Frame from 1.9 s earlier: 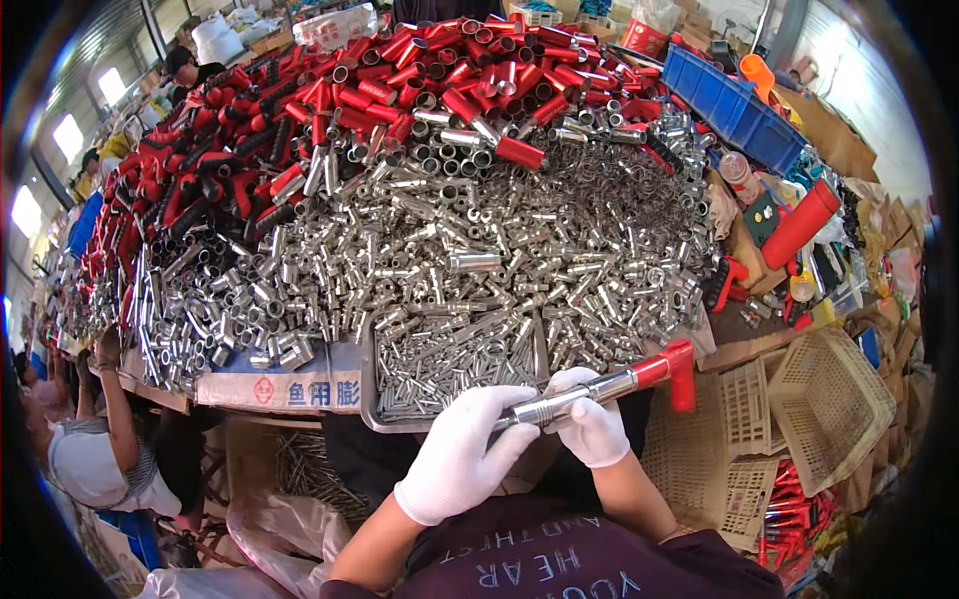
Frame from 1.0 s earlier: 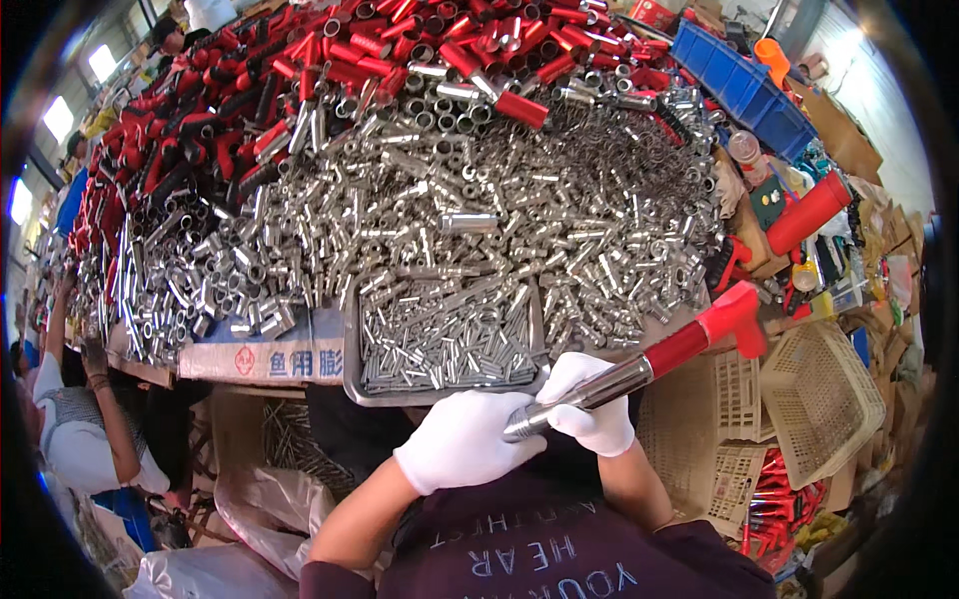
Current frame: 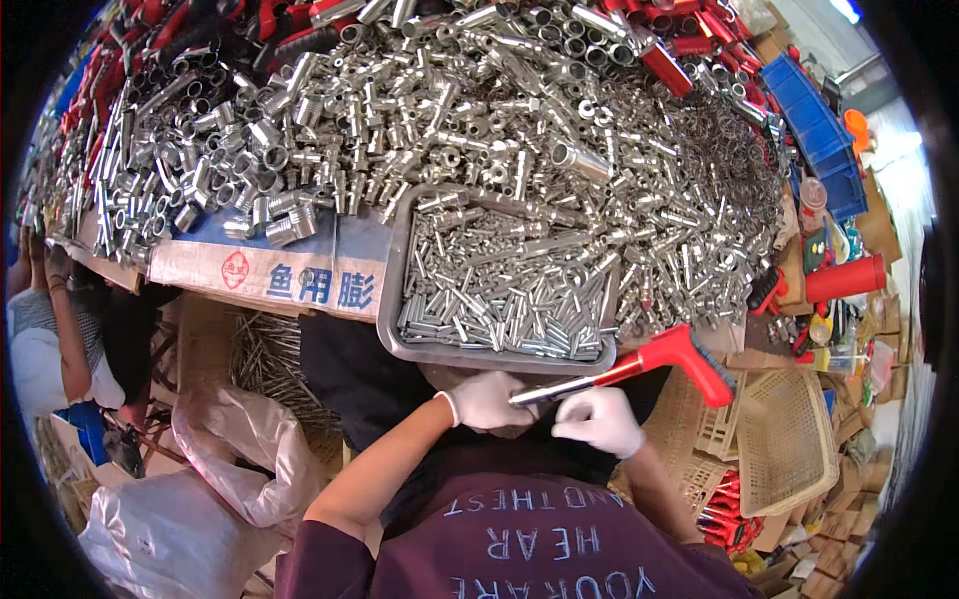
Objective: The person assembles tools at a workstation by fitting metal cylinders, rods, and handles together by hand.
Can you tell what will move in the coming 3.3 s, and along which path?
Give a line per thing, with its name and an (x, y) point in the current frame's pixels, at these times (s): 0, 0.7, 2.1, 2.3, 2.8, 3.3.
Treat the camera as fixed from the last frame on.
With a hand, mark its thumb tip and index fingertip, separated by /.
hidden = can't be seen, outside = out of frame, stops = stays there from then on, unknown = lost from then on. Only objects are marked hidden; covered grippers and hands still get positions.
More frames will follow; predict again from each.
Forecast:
red-handled metal tool: (629, 367) (680, 387) hidden hidden hidden hidden
left hand: (532, 418)/(525, 408) (581, 393)/(586, 372) (472, 320)/(462, 303) (465, 319)/(460, 308) (535, 398)/(528, 375) (548, 393)/(544, 375)
right hand: (559, 427)/(562, 419) (582, 383)/(588, 381) (474, 385)/(480, 379) (482, 389)/(485, 381) (531, 352)/(528, 345) (477, 389)/(484, 372)

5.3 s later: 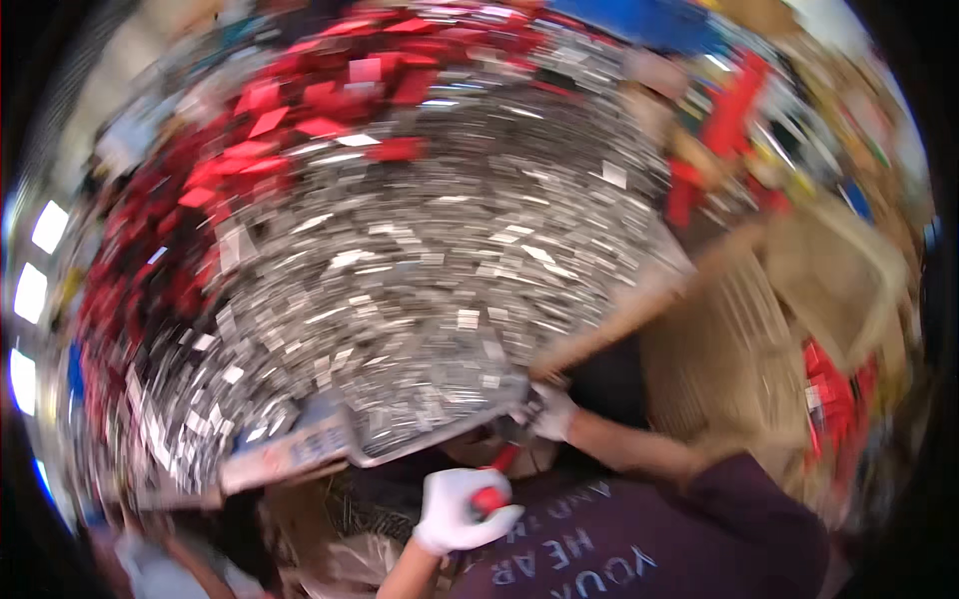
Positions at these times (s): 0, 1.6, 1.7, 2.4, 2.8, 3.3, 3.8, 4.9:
short silver metal cylinder: hidden (382, 273) (348, 299) (359, 399) (377, 384) (405, 389) (463, 404) (357, 374)
long steel rod: hidden hidden hidden (386, 338) (408, 322) (433, 314) (474, 357) (421, 403)
left hand: (519, 506)/(503, 498) (388, 286)/(370, 265) (358, 302)/(346, 292) (363, 404)/(364, 394) (381, 395)/(369, 384) (410, 401)/(386, 384) (475, 413)/(458, 386) (361, 358)/(365, 361)
right hand: (524, 383)/(508, 392) (549, 382)/(545, 372) (480, 381)/(468, 369) (426, 355)/(424, 351) (424, 318)/(419, 309) (449, 289)/(442, 279) (460, 330)/(448, 343) (461, 415)/(479, 433)

